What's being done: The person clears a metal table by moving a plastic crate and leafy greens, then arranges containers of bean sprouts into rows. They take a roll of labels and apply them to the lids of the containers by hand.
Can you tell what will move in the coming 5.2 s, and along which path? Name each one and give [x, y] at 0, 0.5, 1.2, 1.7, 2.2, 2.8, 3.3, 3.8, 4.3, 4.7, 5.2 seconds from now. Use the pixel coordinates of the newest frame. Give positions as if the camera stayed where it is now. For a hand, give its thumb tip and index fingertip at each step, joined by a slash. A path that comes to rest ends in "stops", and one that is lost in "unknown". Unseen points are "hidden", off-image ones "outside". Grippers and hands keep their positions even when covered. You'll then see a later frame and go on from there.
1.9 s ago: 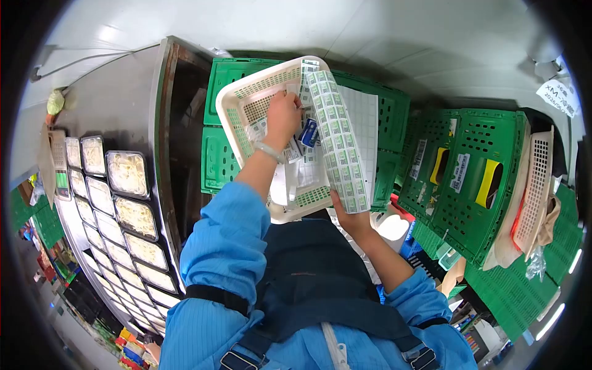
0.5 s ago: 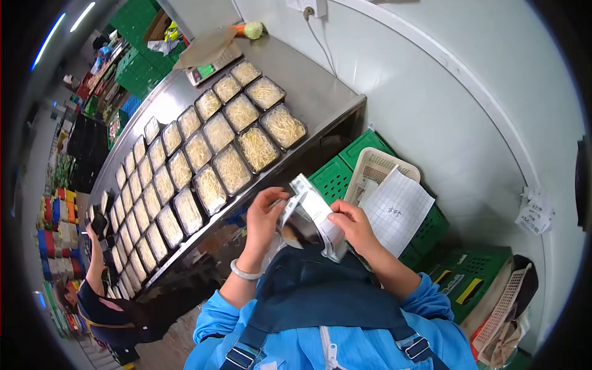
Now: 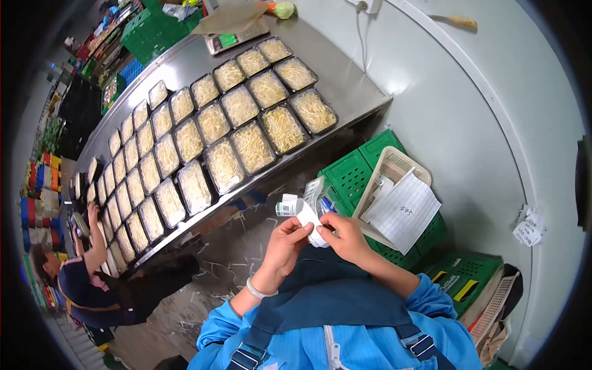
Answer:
long strip of white and green labels: [305, 215] [255, 225] [210, 247] [195, 261] [197, 228] [195, 243] [216, 197] [268, 143] [276, 117] [281, 112] [270, 107]
left hand: [307, 223]/[307, 222] [256, 241]/[258, 244] [209, 267]/[210, 253] [189, 269]/[185, 255] [173, 264]/[170, 251] [198, 265]/[201, 247] [220, 204]/[225, 199] [267, 146]/[269, 145] [276, 117]/[280, 112] [282, 109]/[284, 110] [273, 101]/[269, 109]
right hand: [319, 228]/[323, 226] [268, 234]/[274, 234] [225, 249]/[220, 240] [221, 280]/[218, 269] [215, 232]/[200, 218] [202, 240]/[193, 223] [224, 196]/[217, 178] [281, 139]/[275, 139] [327, 104]/[324, 96] [313, 96]/[313, 89] [302, 69]/[303, 73]

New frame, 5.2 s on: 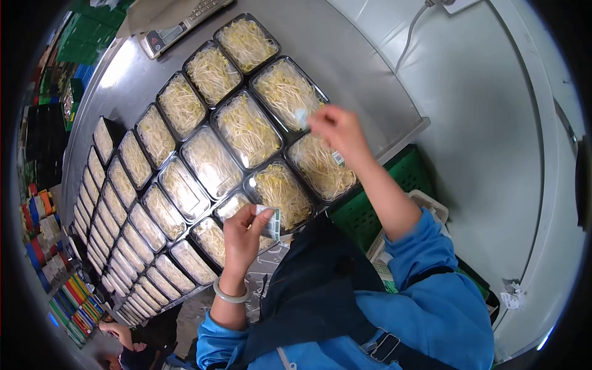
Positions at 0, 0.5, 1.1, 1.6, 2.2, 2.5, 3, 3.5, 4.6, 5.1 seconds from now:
long strip of white and green labels: [268, 222] [265, 217] [263, 243] [235, 254] [258, 273] [268, 266] [257, 275] [255, 288] [232, 296] [222, 295]
small QR label: [302, 117] [300, 82] stops
small QR label: hidden hidden hidden hidden hidden [295, 207] [294, 190] stops
small QR label: hidden hidden hidden hidden hidden hidden hidden [261, 269] [253, 221] [252, 223]
left hand: [269, 211]/[266, 220] [264, 207]/[263, 215] [255, 234]/[253, 239] [222, 245]/[223, 253] [254, 263]/[254, 259] [259, 264]/[256, 266] [246, 273]/[246, 275] [246, 286]/[243, 284] [227, 295]/[224, 292] [215, 295]/[213, 295]
right hand: [308, 121]/[310, 126] [302, 85]/[315, 83] [266, 233]/[275, 225] [255, 122]/[259, 131] [257, 267]/[265, 260] [299, 210]/[302, 217] [259, 253]/[267, 245] [262, 279]/[271, 278] [249, 234]/[261, 227] [222, 257]/[227, 256]

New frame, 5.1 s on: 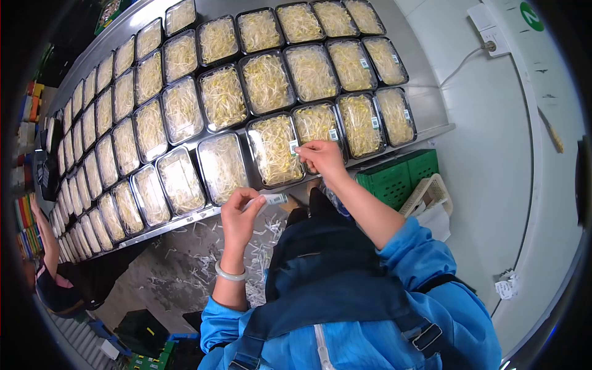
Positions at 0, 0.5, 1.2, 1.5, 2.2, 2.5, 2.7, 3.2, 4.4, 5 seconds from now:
long strip of white and green labels: [273, 199] [262, 194] [148, 318] [220, 273] [173, 230] [171, 223] [170, 215] [163, 219] [160, 203] [167, 189]
small QR label: hidden hidden hidden hidden [227, 168] [232, 161] [232, 160] [206, 163] hidden hidden
small QR label: hidden hidden hidden hidden hidden hidden hidden [193, 181] [228, 157] [228, 157]
left hand: [262, 199]/[258, 198] [253, 194]/[247, 195] [122, 323]/[116, 320] [199, 269]/[195, 262] [166, 228]/[161, 225] [163, 219]/[160, 212] [164, 214]/[164, 206] [156, 214]/[153, 214] [149, 191]/[148, 191] [153, 172]/[154, 164]
right hand: [297, 150]/[299, 154] [293, 150]/[297, 154] [289, 156]/[297, 147] [249, 253]/[238, 232] [233, 172]/[234, 178] [236, 163]/[239, 169] [234, 164]/[245, 167] [181, 187]/[186, 189] [187, 110]/[191, 113] [152, 165]/[157, 156]

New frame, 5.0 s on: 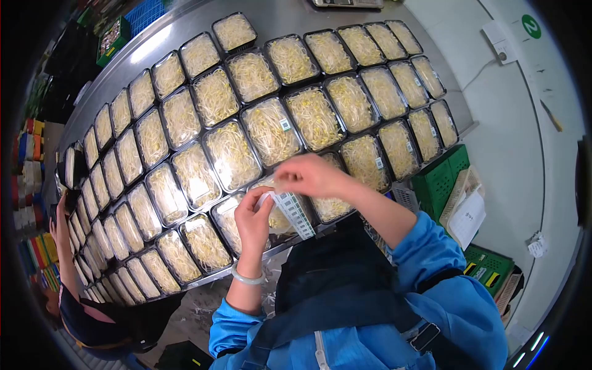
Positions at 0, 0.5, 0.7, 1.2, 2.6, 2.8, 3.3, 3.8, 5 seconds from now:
long strip of white and green labels: [294, 214] [334, 198] [347, 187] [366, 173] [398, 154] [411, 146] [418, 128] [425, 106] [411, 101]
small QR label: hidden hidden hidden hidden [410, 92] [394, 87] stops
left hand: [271, 198]/[270, 190] [316, 184]/[311, 182] [329, 170]/[323, 171] [342, 155]/[336, 154] [383, 130]/[378, 130] [396, 123]/[392, 121] [398, 100]/[397, 100] [406, 83]/[403, 82] [391, 74]/[388, 76]
right hand: [281, 190]/[283, 180] [333, 110]/[334, 112] [330, 110]/[333, 114] [367, 147]/[367, 142] [412, 95]/[410, 99] [395, 88]/[394, 92] [414, 102]/[412, 99] [415, 34]/[414, 36] [393, 39]/[397, 45]

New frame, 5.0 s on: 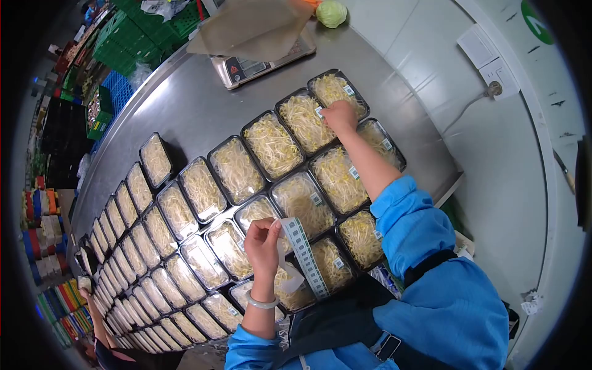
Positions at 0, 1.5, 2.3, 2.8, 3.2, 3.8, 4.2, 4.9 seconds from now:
long strip of white and green labels: [303, 254] [275, 272] [260, 291] [254, 299] [177, 337] [181, 319] [188, 312] [182, 312]
small QR label: hidden hidden hidden hidden hidden hidden [166, 233] [183, 205]
left hand: [277, 222]/[275, 225] [246, 244]/[248, 247] [231, 271]/[232, 273] [229, 281]/[228, 281] [149, 330]/[151, 331] [163, 298]/[158, 292] [169, 288]/[169, 289] [165, 288]/[164, 289]
right hand: [320, 111]/[328, 116] [253, 237]/[254, 230] [248, 168]/[256, 164] [222, 243]/[225, 240] [207, 190]/[211, 193] [170, 249]/[175, 241] [168, 238]/[174, 241] [161, 243]/[167, 238]

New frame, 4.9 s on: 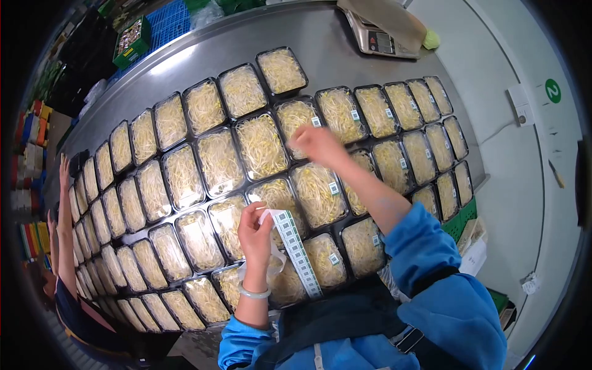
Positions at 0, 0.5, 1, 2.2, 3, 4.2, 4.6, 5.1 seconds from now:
long strip of white and green labels: [295, 250] [284, 256] [271, 268] [290, 302] outside [212, 329] [216, 327] [190, 332]
small QR label: hidden hidden hidden hidden [311, 306] [294, 278] stops
left hand: [271, 213]/[269, 215] [260, 224]/[258, 225] [246, 237]/[242, 238] [270, 291]/[266, 292] outside [197, 320]/[195, 319] [202, 318]/[198, 316] [177, 325]/[174, 324]
right hand: [292, 147]/[300, 144] [271, 215]/[271, 210] [276, 140]/[282, 141] [293, 205]/[300, 205] [316, 307]/[316, 306] [256, 298]/[256, 301] [254, 292]/[264, 294] [216, 322]/[220, 322]

